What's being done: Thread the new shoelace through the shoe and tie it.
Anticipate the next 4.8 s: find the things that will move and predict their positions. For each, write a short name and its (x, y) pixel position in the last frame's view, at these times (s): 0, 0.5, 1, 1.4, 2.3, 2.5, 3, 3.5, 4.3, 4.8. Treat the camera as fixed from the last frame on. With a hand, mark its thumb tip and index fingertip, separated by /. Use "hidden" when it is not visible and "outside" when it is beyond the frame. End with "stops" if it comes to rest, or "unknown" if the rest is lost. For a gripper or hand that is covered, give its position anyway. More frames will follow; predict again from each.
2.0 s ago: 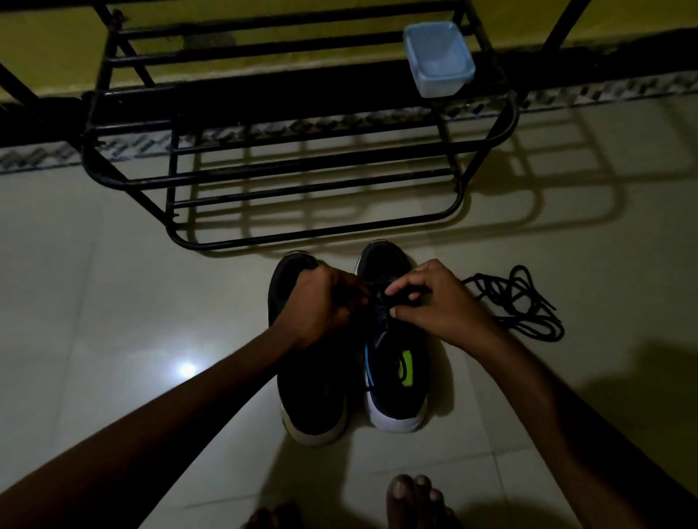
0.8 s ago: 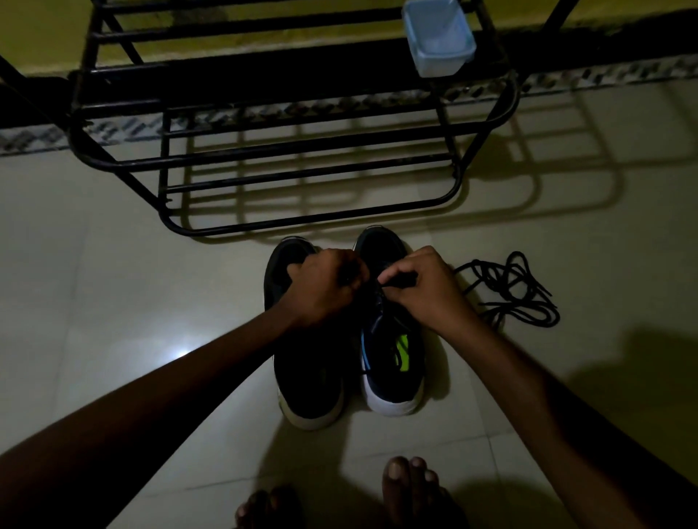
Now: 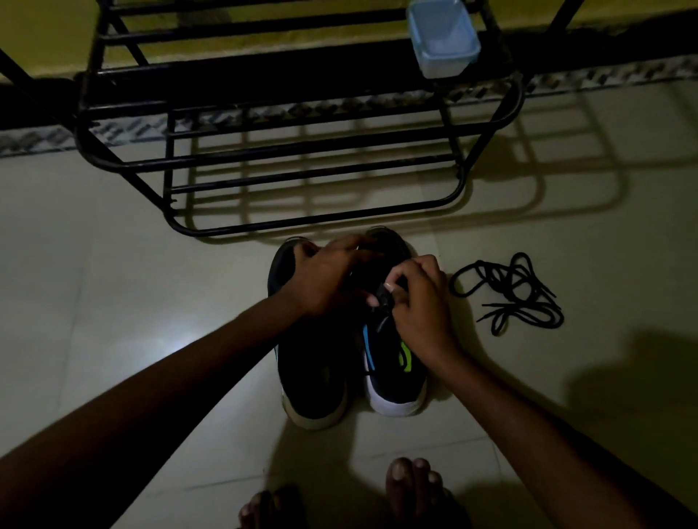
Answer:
black shoelace: (384, 294) (436, 282) (441, 262) (439, 287) (390, 366) (383, 369) (380, 328) (379, 332) (423, 239) (428, 251)
left hand: (377, 302)/(382, 252) (375, 302)/(383, 251) (376, 300)/(381, 250) (376, 302)/(382, 250) (361, 280)/(378, 283) (379, 287)/(371, 306) (351, 310)/(352, 308) (340, 325)/(345, 329) (377, 301)/(377, 294) (395, 230)/(396, 235)
right hand: (400, 295)/(390, 287) (447, 255)/(454, 252) (462, 232)/(456, 250) (428, 289)/(441, 309) (398, 355)/(399, 357) (396, 374)/(389, 357) (415, 347)/(403, 342) (417, 360)/(396, 374) (424, 243)/(427, 233) (451, 271)/(455, 261)

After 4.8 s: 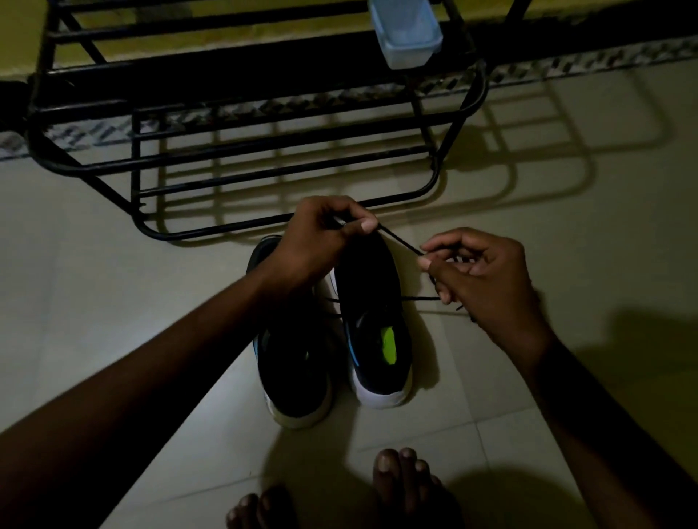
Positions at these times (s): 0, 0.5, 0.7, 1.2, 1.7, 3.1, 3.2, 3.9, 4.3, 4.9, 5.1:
black shoelace: (401, 242) (382, 235) (393, 248) (416, 261) (414, 250) (408, 251) (406, 251) (397, 256) (404, 257) (401, 267) (381, 264)
left hand: (367, 223)/(369, 227) (347, 213)/(352, 219) (334, 210)/(340, 216) (364, 277)/(361, 273) (360, 281)/(367, 277) (370, 282)/(370, 277) (369, 281)/(369, 275) (375, 275)/(375, 274) (375, 275)/(374, 272) (349, 265)/(355, 263) (330, 239)/(334, 240)
right hand: (424, 260)/(427, 250) (404, 255)/(403, 248) (419, 274)/(420, 279) (435, 271)/(419, 280) (405, 226)/(385, 232) (391, 269)/(388, 252) (390, 270)/(387, 253) (381, 276)/(379, 260) (379, 278)/(381, 261) (382, 331)/(395, 280) (397, 325)/(395, 283)

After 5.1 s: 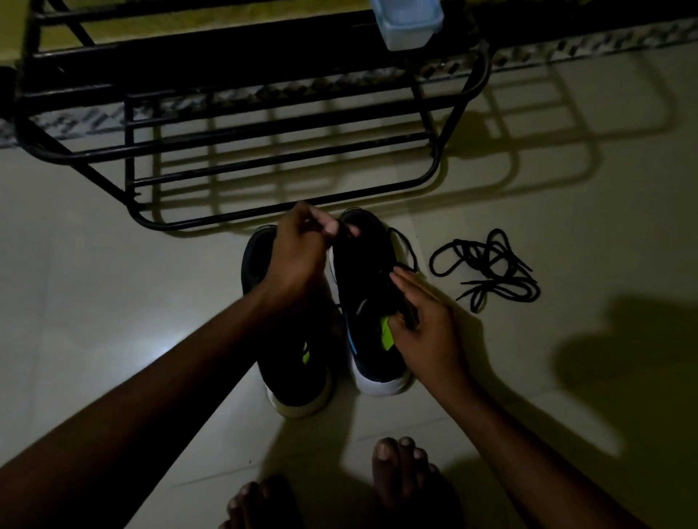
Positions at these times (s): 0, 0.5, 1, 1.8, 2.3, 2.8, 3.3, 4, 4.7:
black shoelace: (380, 253) (354, 265) (337, 303) (359, 275) (358, 250) (344, 220) (358, 183) (416, 254) (398, 247)
left hand: (328, 229)/(332, 229) (325, 226)/(323, 242) (336, 289)/(313, 321) (336, 298)/(339, 276) (339, 252)/(339, 247) (280, 239)/(287, 236) (333, 202)/(337, 204) (370, 281)/(369, 278) (367, 277)/(374, 276)
right hand: (396, 315)/(394, 273) (399, 313)/(392, 272) (400, 311)/(393, 274) (390, 296)/(383, 290) (398, 291)/(399, 272) (404, 212)/(398, 214) (345, 276)/(337, 251) (412, 260)/(421, 255) (385, 271)/(392, 263)

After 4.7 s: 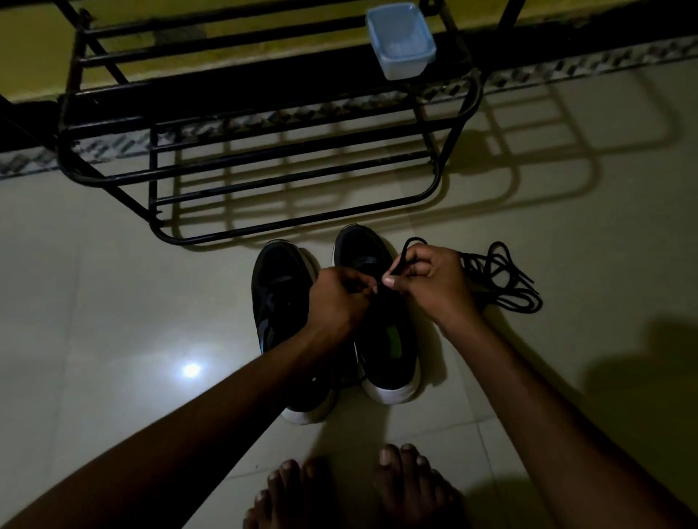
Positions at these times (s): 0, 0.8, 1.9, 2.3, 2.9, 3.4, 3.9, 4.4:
black shoelace: (399, 260) (398, 266) (386, 271) (361, 276) (330, 283) (370, 335) (369, 336) (346, 277)
left hand: (370, 288)/(377, 287) (371, 289)/(376, 292) (342, 272)/(350, 266) (330, 285)/(332, 266) (314, 241)/(317, 262) (381, 366)/(391, 358) (372, 355)/(352, 352) (333, 261)/(326, 252)
right hand: (386, 282)/(394, 274) (379, 282)/(388, 280) (399, 325)/(396, 287) (405, 321)/(395, 286) (406, 319)/(394, 285) (390, 311)/(374, 304) (420, 340)/(391, 341) (389, 305)/(364, 295)

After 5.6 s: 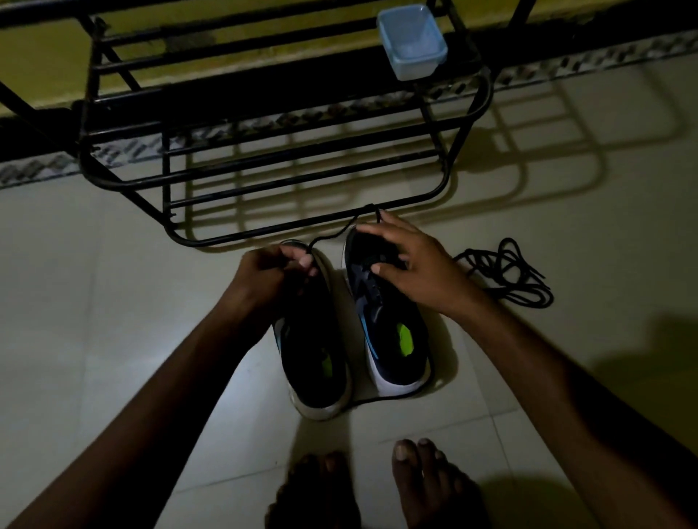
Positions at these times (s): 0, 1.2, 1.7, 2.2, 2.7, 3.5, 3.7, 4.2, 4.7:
black shoelace: (340, 232) (368, 270) (372, 276) (375, 282) (396, 264) (440, 282) (436, 293) (416, 306) (401, 328)
left hand: (309, 260)/(310, 264) (364, 277)/(354, 278) (367, 280)/(358, 278) (373, 305)/(369, 274) (386, 312)/(373, 275) (383, 311)/(375, 275) (382, 310)/(375, 275) (388, 312)/(385, 271) (373, 336)/(383, 333)
right hand: (376, 266)/(360, 225) (381, 300)/(375, 278) (380, 293)/(374, 285) (383, 290)/(377, 286) (408, 261)/(400, 263) (447, 234)/(443, 251) (421, 240)/(432, 255) (400, 299)/(407, 308) (410, 313)/(427, 323)

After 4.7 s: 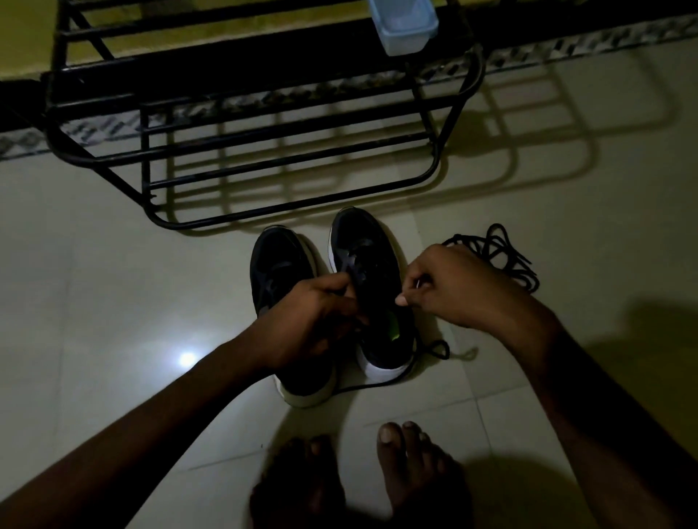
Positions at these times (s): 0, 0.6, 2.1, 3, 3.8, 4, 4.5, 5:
black shoelace: (387, 312) (373, 317) (361, 253) (354, 278) stops
left hand: (359, 321)/(369, 317) (354, 331)/(368, 330) (335, 252)/(329, 256) (345, 277)/(349, 268) (341, 277)/(349, 273) (347, 281)/(352, 273) (348, 274)/(350, 270) (342, 275)/(346, 272)
right hand: (396, 297)/(413, 307) (389, 303)/(395, 303) (391, 249)/(390, 259) (378, 306)/(373, 278) (370, 292)/(368, 272) stops

